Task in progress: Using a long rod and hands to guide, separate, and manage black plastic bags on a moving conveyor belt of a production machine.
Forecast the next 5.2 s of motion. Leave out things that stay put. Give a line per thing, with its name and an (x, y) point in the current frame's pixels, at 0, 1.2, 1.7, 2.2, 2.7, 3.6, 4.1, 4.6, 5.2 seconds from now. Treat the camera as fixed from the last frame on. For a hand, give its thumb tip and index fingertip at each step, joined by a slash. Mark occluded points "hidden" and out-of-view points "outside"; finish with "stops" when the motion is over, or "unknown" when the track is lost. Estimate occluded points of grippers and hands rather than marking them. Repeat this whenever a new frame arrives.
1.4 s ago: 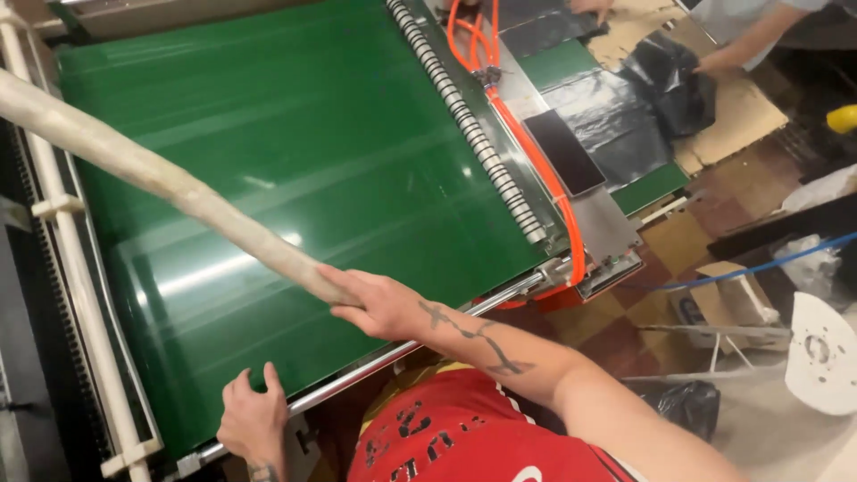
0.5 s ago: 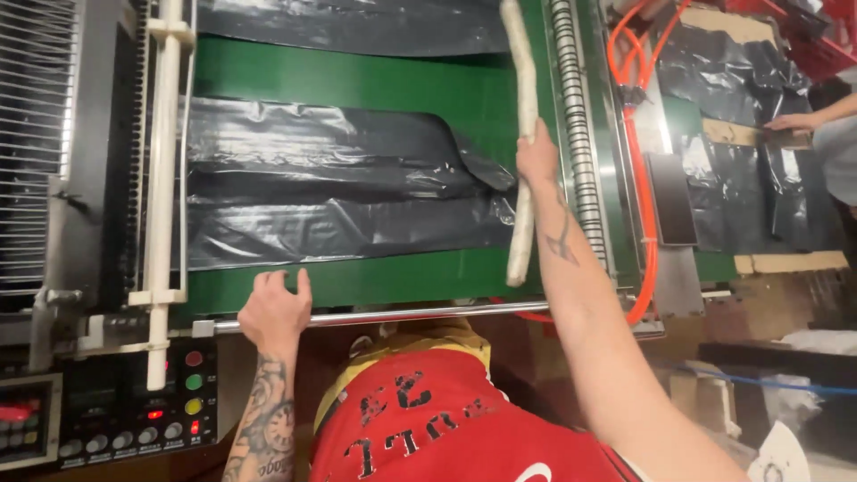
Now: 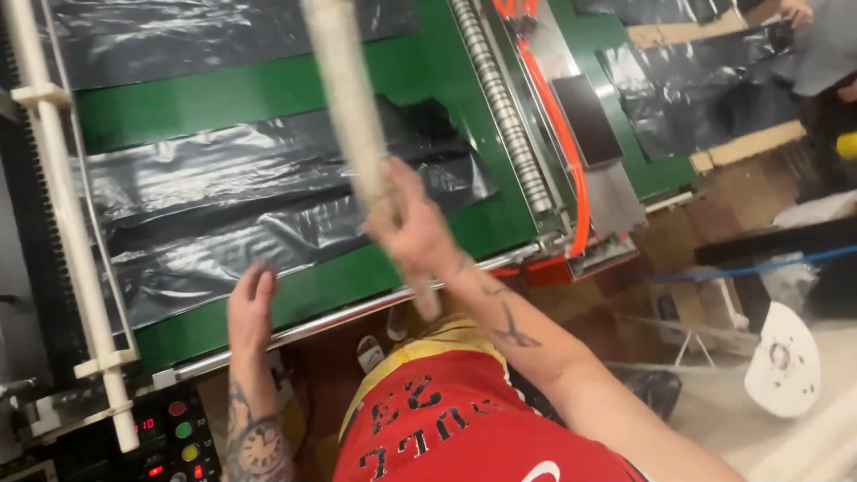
long white wrapped rod: (359, 127) (134, 165) (410, 97) (279, 240) (128, 170) (342, 147) (196, 252) (172, 138) (363, 128)
stack of black plastic bags: (288, 208) (344, 180) (309, 184) (334, 170) (334, 170) (334, 170) (334, 170) (314, 183) (306, 183)
left hand: (268, 273)/(263, 263) (157, 183)/(118, 168) (413, 73)/(416, 83) (295, 295)/(265, 273) (168, 214)/(120, 186) (352, 152)/(334, 133) (231, 282)/(193, 271) (195, 161)/(160, 138) (373, 113)/(367, 110)
right hand: (362, 221)/(384, 164) (432, 246)/(442, 218) (435, 239)/(440, 221) (428, 232)/(434, 206) (431, 246)/(438, 219) (434, 233)/(441, 225) (429, 252)/(436, 217) (431, 249)/(437, 217) (436, 236)/(440, 224)

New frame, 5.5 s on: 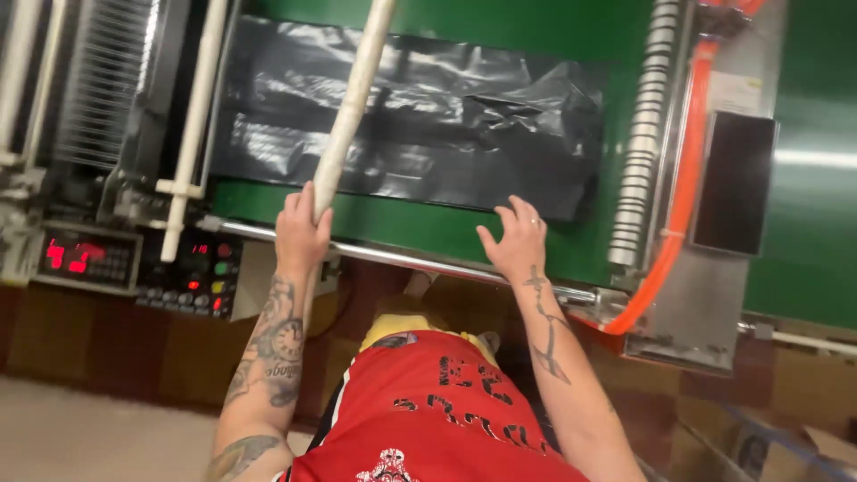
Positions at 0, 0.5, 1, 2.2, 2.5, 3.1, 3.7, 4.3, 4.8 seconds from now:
long white wrapped rod: (332, 163) (222, 64) (484, 49) (224, 43) (348, 28) (445, 86) (234, 99) (459, 44) (424, 96)
stack of black plastic bags: (402, 118) (402, 118) (383, 114) (414, 125) (404, 121) (393, 116) (393, 116) (386, 128) (391, 114)
left hand: (328, 212)/(310, 184) (242, 97)/(209, 66) (491, 54)/(495, 46) (246, 84)/(216, 51) (357, 51)/(338, 26) (451, 95)/(450, 68) (255, 137)/(224, 108) (472, 62)/(466, 40) (426, 110)/(417, 84)
right hand: (481, 230)/(498, 210) (475, 239)/(504, 212) (482, 236)/(509, 232) (479, 236)/(507, 207) (484, 236)/(507, 208) (488, 227)/(500, 216) (483, 238)/(505, 211) (486, 240)/(505, 215) (490, 226)/(500, 216)

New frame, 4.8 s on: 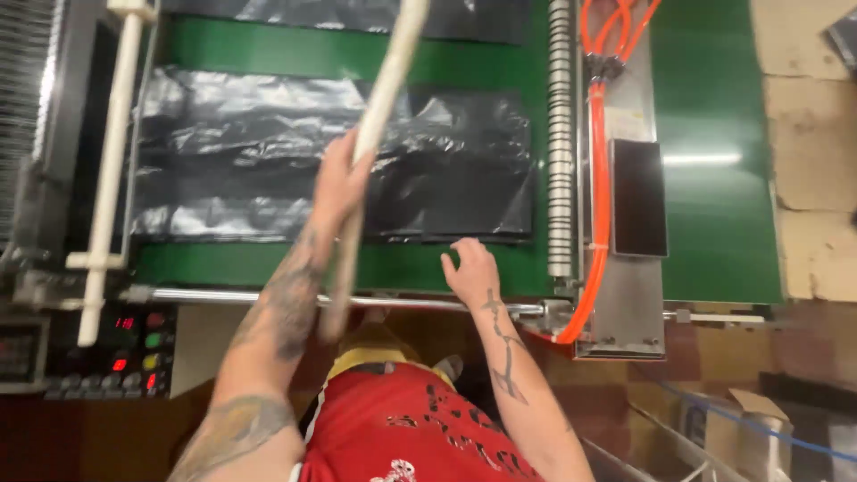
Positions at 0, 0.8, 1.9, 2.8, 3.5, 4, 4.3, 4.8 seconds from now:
long white wrapped rod: (367, 141) (145, 97) (264, 192) (373, 82) (295, 178) (173, 128) (222, 75) (470, 108)
stack of black plastic bags: (328, 158) (328, 158) (328, 158) (329, 158) (348, 159) (348, 159) (349, 158) (339, 167)
left hand: (371, 154)/(359, 130) (175, 137)/(136, 104) (271, 240)/(249, 218) (375, 94)/(371, 86) (293, 226)/(275, 197) (199, 161)/(165, 135) (237, 102)/(212, 75) (470, 98)/(475, 91)
right hand: (444, 257)/(452, 247) (440, 266)/(457, 237) (443, 261)/(456, 237) (447, 266)/(462, 244) (441, 259)/(456, 235) (448, 266)/(461, 243) (448, 267)/(459, 245) (448, 284)/(464, 258)

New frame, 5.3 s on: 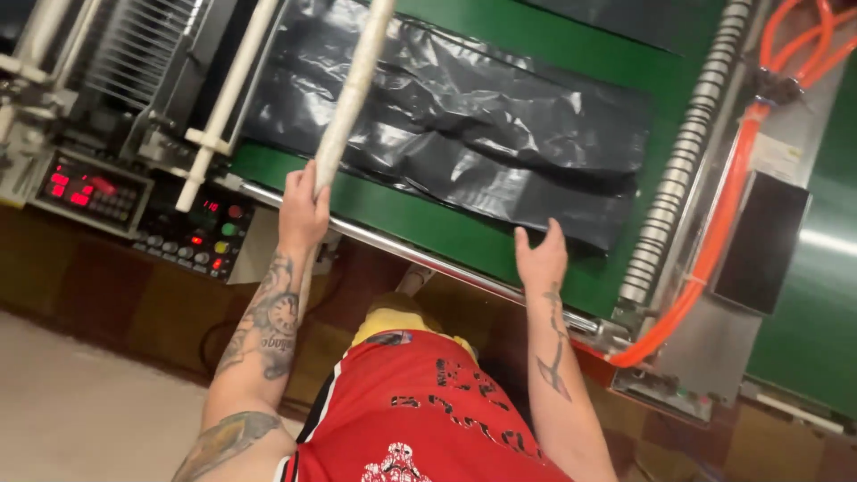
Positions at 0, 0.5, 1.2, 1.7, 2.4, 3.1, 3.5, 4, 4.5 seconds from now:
long white wrapped rod: (329, 154) outside (395, 98) (390, 142) (283, 108) (428, 23) (528, 59) (345, 130) (349, 114)
stack of black plastic bags: hidden hidden hidden hidden hidden (410, 98) (407, 107) (427, 106) (427, 106)
left hand: (326, 189)/(314, 162) (292, 25)/outside (391, 119)/(384, 108) (379, 202)/(361, 174) (295, 149)/(266, 117) (433, 39)/(420, 11) (541, 62)/(550, 41) (342, 176)/(325, 143) (339, 167)/(327, 134)
right hand: (521, 230)/(553, 219) (514, 245)/(541, 237) (480, 273)/(504, 300) (476, 285)/(505, 303) (475, 283)/(508, 299) (472, 281)/(506, 293) (469, 272)/(502, 287) (470, 244)/(497, 230) (486, 224)/(514, 201)

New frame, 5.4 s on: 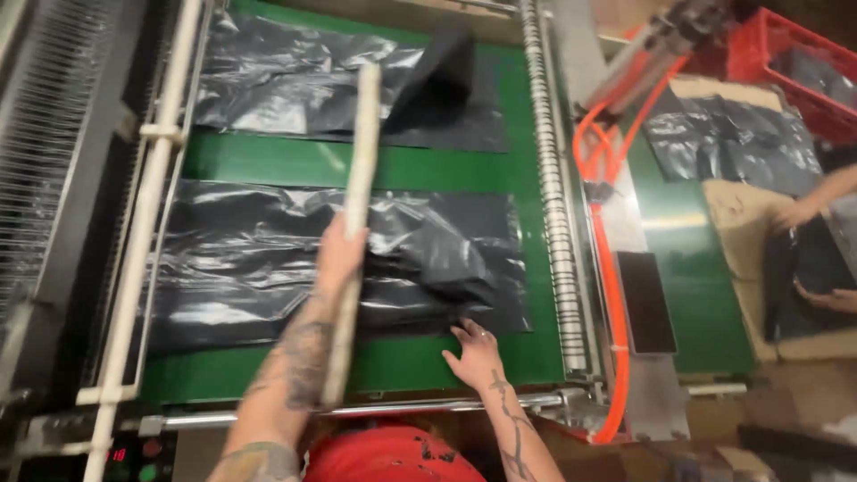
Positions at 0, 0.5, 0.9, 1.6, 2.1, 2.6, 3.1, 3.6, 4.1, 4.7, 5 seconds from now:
long white wrapped rod: (356, 225) (399, 276) (270, 325) (335, 211) (407, 241) (224, 304) (200, 221) (456, 218) (256, 324) (189, 239) (386, 214)
stack of black plastic bags: (335, 265) (354, 264) (354, 264) (341, 264) (347, 272) (347, 272) (348, 268) (336, 257) (357, 263) (371, 258) (352, 262)
left hand: (364, 227)/(346, 207) (394, 308)/(386, 274) (288, 355)/(256, 335) (347, 213)/(324, 195) (411, 252)/(401, 223) (247, 344)/(214, 325) (222, 247)/(188, 222) (471, 210)/(456, 194) (272, 356)/(244, 334) (213, 261)/(178, 238) (394, 207)/(375, 189)
right hand: (445, 351)/(452, 328) (450, 342)/(457, 328) (442, 338)/(453, 316) (452, 341)/(456, 326) (449, 338)/(453, 328) (447, 344)/(456, 322) (451, 355)/(457, 334) (447, 351)/(455, 333) (450, 345)/(459, 323) (456, 346)/(462, 329) (462, 350)/(466, 336)

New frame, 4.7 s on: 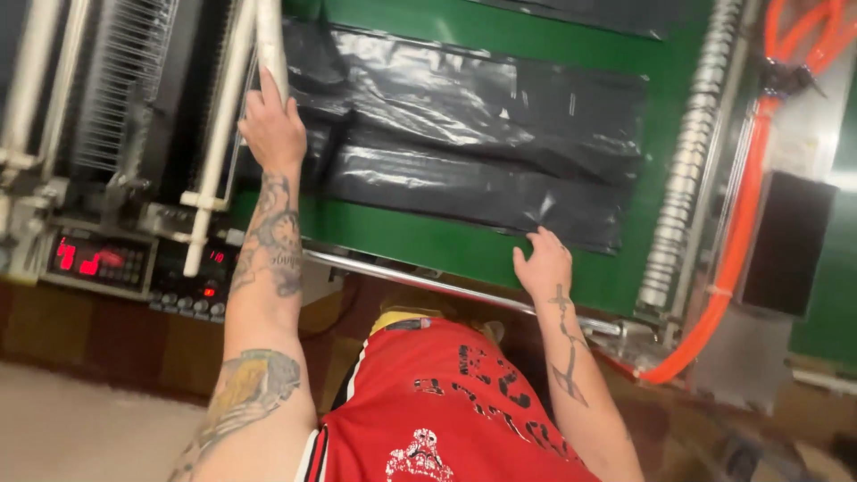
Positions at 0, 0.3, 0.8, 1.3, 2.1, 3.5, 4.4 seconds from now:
long white wrapped rod: (272, 74) (477, 87) (455, 146) (277, 147) (582, 86) (349, 32) (352, 163)
stack of black plastic bags: (449, 134) (430, 136) (428, 128) (428, 128) (413, 135) (421, 133) (428, 136)
left hand: (293, 102)/(261, 70) (488, 79)/(471, 53) (445, 172)/(443, 137) (298, 183)/(267, 160) (591, 88)/(594, 72) (361, 58)/(339, 27) (353, 208)/(337, 178)
right hand: (518, 250)/(529, 235) (522, 256)/(531, 244) (509, 245)/(518, 238) (504, 252)/(524, 226) (507, 285)/(521, 284) stops

